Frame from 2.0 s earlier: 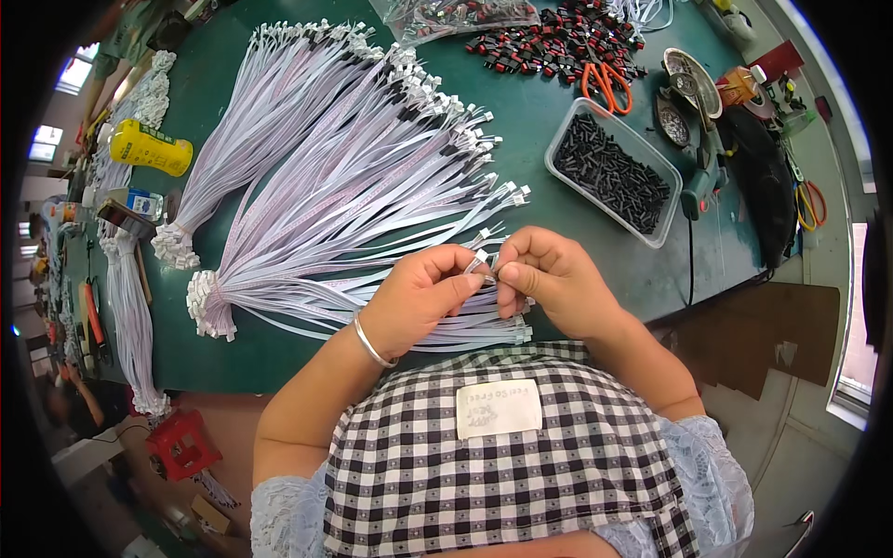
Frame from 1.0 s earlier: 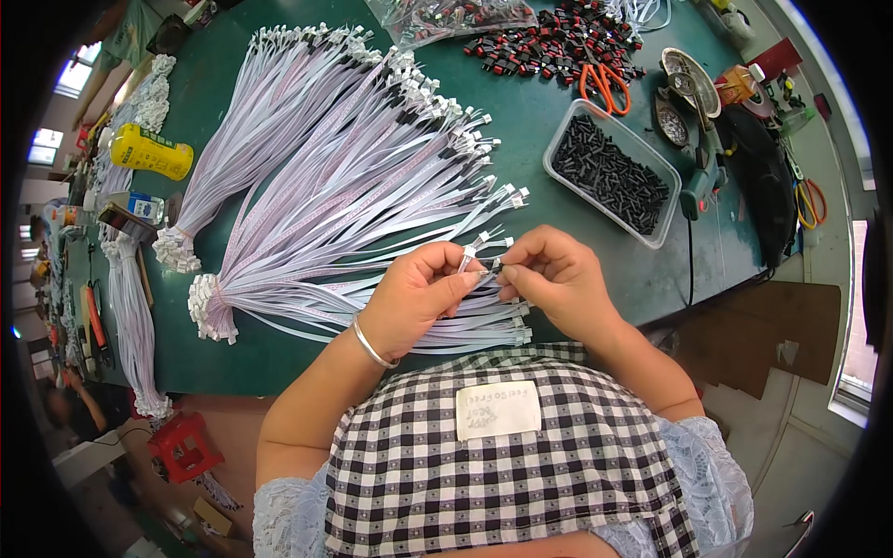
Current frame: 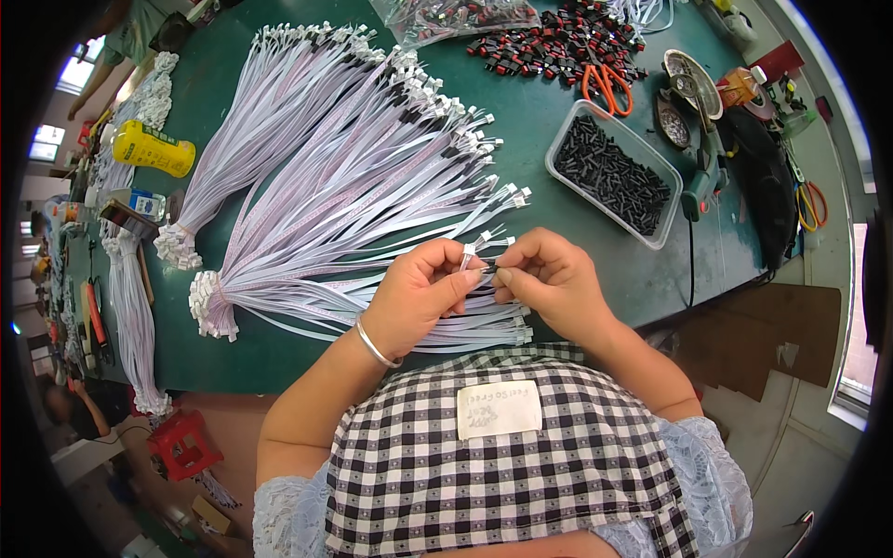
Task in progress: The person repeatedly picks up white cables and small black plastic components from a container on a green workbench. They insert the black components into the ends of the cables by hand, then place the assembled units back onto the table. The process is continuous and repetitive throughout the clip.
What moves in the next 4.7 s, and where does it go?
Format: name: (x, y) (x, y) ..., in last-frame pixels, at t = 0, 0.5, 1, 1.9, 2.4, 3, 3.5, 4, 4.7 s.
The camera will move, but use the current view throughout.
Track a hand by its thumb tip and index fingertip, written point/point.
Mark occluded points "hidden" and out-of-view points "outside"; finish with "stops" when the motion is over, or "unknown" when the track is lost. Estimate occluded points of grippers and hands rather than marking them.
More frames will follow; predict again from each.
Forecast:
white ribbon cable: (466, 259) (471, 264) (474, 283) (472, 211) hidden hidden hidden hidden hidden
left hand: (475, 274)/(480, 266) (480, 286)/(475, 268) (456, 297)/(470, 261) (460, 225)/(458, 214) (480, 280)/(483, 265) stops
right hand: (501, 277)/(501, 267) (499, 279)/(495, 273) (501, 287)/(504, 274) (624, 193)/(623, 176) (622, 191)/(621, 184) (635, 185)/(630, 172) (514, 267)/(513, 254) stops

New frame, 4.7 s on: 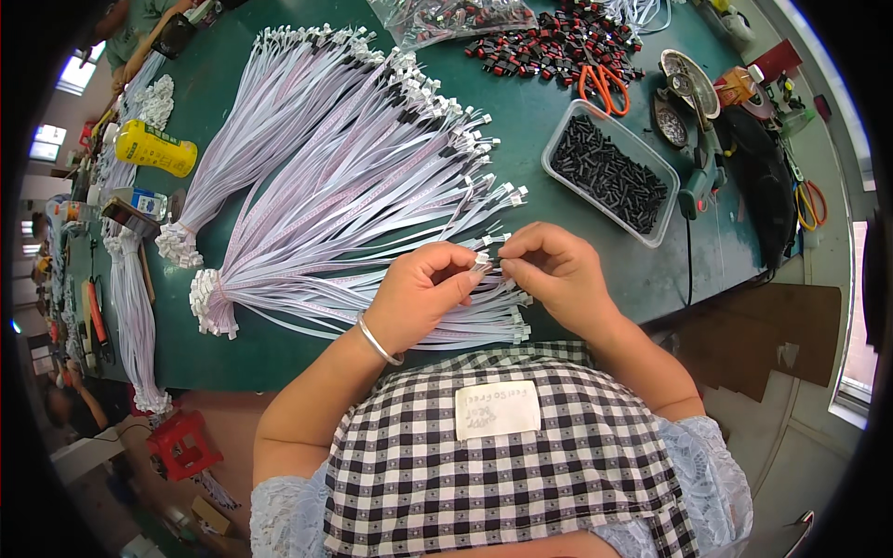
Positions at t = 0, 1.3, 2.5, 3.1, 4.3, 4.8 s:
white ribbon cable: (480, 264) (485, 272) (480, 229) hidden hidden hidden
bunch of white cables: hidden hidden (463, 212) (452, 208) (414, 210) (414, 210)
left hand: (476, 277)/(480, 269) (473, 289)/(478, 266) (464, 258)/(468, 252) (418, 239)/(432, 236) (426, 315)/(433, 302) (478, 304)/(479, 285)
right hand: (507, 266)/(503, 256) (506, 272)/(502, 266) (528, 224)/(520, 203) (532, 284)/(530, 272) (616, 179)/(623, 171) (625, 185)/(618, 181)

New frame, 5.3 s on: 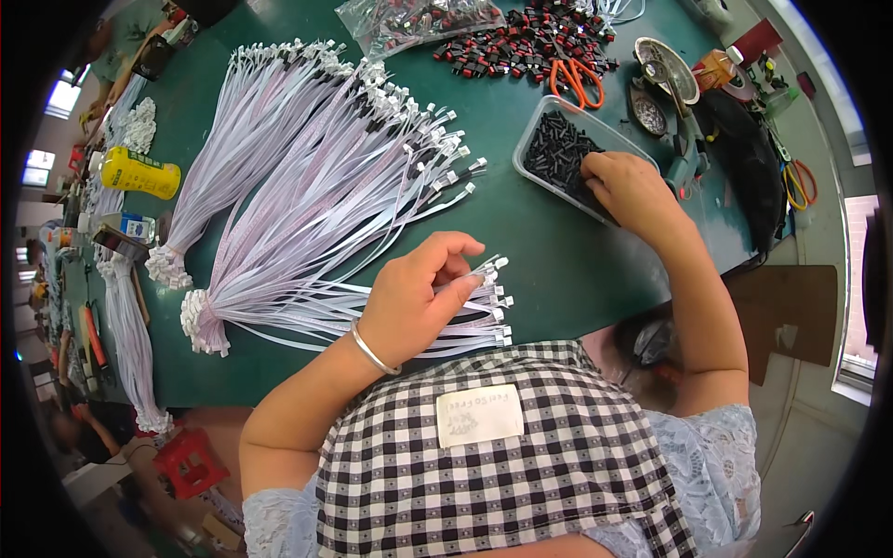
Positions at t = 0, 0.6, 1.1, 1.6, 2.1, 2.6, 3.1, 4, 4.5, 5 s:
white ribbon cable: (481, 269) (466, 270) (457, 262) (460, 253) (458, 240) (455, 250) (455, 251) (455, 272) stops
small black sleeve: hidden hidden hidden hidden hidden hidden (463, 258) (470, 273) (469, 279) (468, 280)
left hand: (474, 279)/(474, 264) (469, 284)/(470, 276) (458, 281)/(458, 271) (462, 268)/(460, 268) (461, 260)/(457, 257) (459, 262)/(459, 260) (457, 261)/(457, 261) (454, 285)/(456, 275) stops
right hand: (594, 180)/(592, 175) (605, 171)/(601, 164) (562, 275)/(552, 267) (555, 263)/(551, 256) (559, 254)/(554, 250) (480, 283)/(475, 278) (486, 268)/(478, 263) (486, 274)/(483, 264) (483, 278)/(480, 270) (480, 282)/(480, 273)

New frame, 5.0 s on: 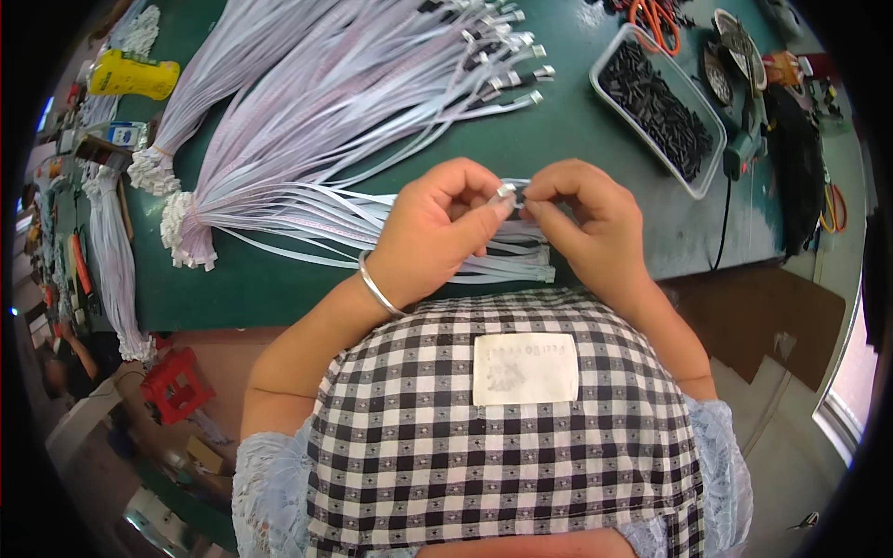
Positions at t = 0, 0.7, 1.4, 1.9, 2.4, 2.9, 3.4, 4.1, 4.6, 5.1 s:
white ribbon cable: (502, 194) (522, 221) (548, 103) (429, 144) stops
white ribbon cable: hidden hidden hidden hidden (529, 193) (524, 201) (507, 190) (510, 189) (512, 193) (505, 196)
small black sleeve: hidden hidden hidden hidden hidden hidden hidden (553, 195) (528, 188) (539, 177)
left hand: (506, 210)/(504, 198) (495, 237)/(524, 204) (532, 102)/(540, 91) (513, 196)/(522, 177) (513, 201)/(519, 185) (522, 211)/(518, 197) (515, 202)/(513, 189) (500, 196)/(497, 184) (501, 199)/(492, 190) (502, 201)/(490, 194)
right hand: (532, 205)/(536, 194) (540, 221)/(538, 212) (620, 129)/(616, 91) (649, 119)/(647, 103) (660, 116)/(660, 106) (653, 124)/(649, 111) (655, 164)/(641, 139) (565, 205)/(564, 189) (539, 185)/(533, 174) (546, 181)/(539, 161)

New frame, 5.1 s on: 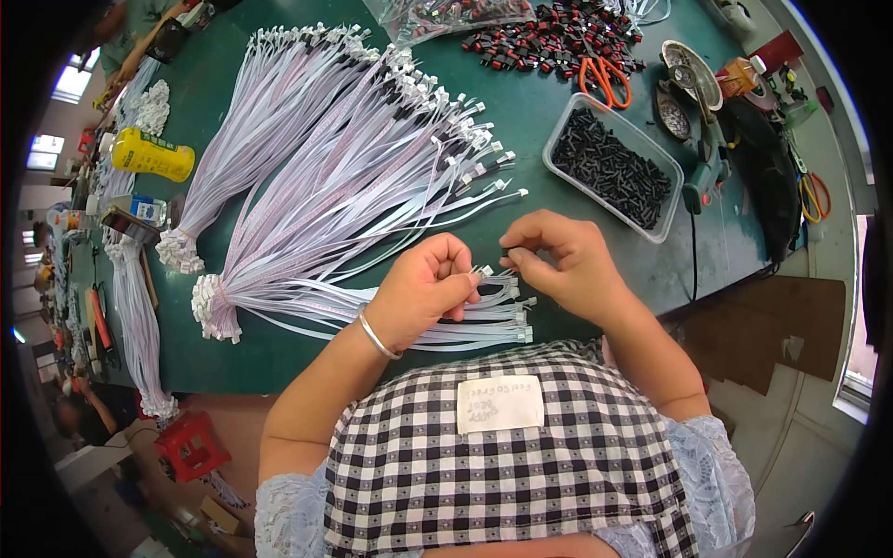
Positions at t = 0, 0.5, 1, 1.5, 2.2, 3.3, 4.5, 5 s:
white ribbon cable: (480, 273) (483, 273) (483, 271) (486, 275) (480, 295) (485, 222) (456, 204) (456, 204)
small black sleeve: (505, 254) (492, 259) (486, 266) (485, 268) hidden hidden hidden hidden
small black sleeve: hidden hidden hidden hidden hidden hidden (525, 262) (504, 267)
left hand: (478, 278)/(467, 273) (476, 278)/(473, 272) (477, 280)/(474, 274) (484, 280)/(478, 273) (460, 306)/(465, 266) (473, 269)/(472, 257) stops
right hand: (512, 257)/(504, 240) (503, 257)/(497, 246) (500, 268)/(494, 257) (504, 274)/(497, 262) (505, 286)/(499, 278) (616, 192)/(614, 181) (535, 266)/(528, 254) (515, 268)/(510, 257)

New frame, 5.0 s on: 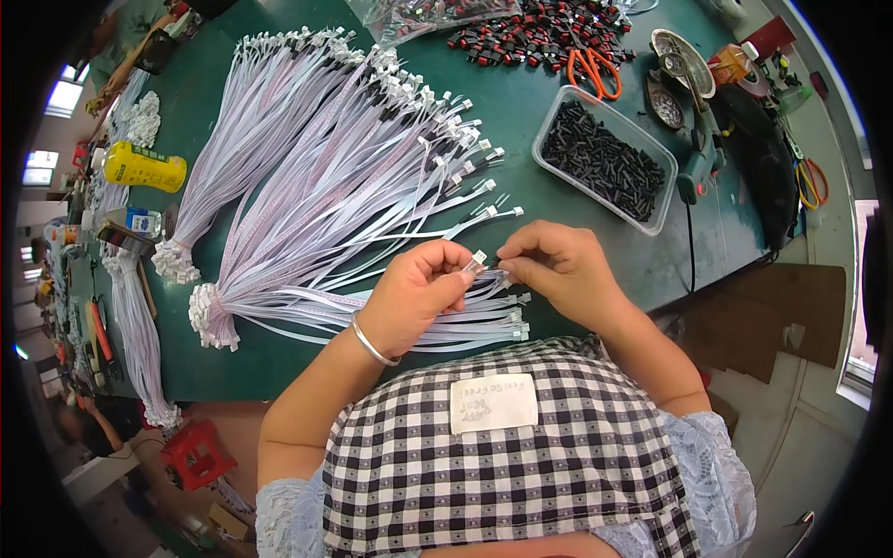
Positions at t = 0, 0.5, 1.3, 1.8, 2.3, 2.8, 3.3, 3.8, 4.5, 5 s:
white ribbon cable: (472, 264) (470, 262) (471, 293) (485, 253) (398, 216) stops
left hand: (471, 273)/(476, 267) (469, 271)/(475, 265) (449, 304)/(453, 269) (463, 258)/(457, 244) (416, 269)/(420, 251) (390, 211)/(396, 204) (392, 194)/(394, 184) (450, 298)/(460, 279) (474, 277)/(476, 268) (474, 270)/(469, 262)
right hand: (508, 265)/(503, 255) (503, 272)/(499, 261) (500, 292)/(472, 213) (523, 255)/(494, 179) (617, 183)/(615, 162) (617, 170)/(617, 162) (619, 167)/(618, 157) (625, 160)/(619, 151) (617, 168)/(601, 159) (531, 267)/(536, 260)

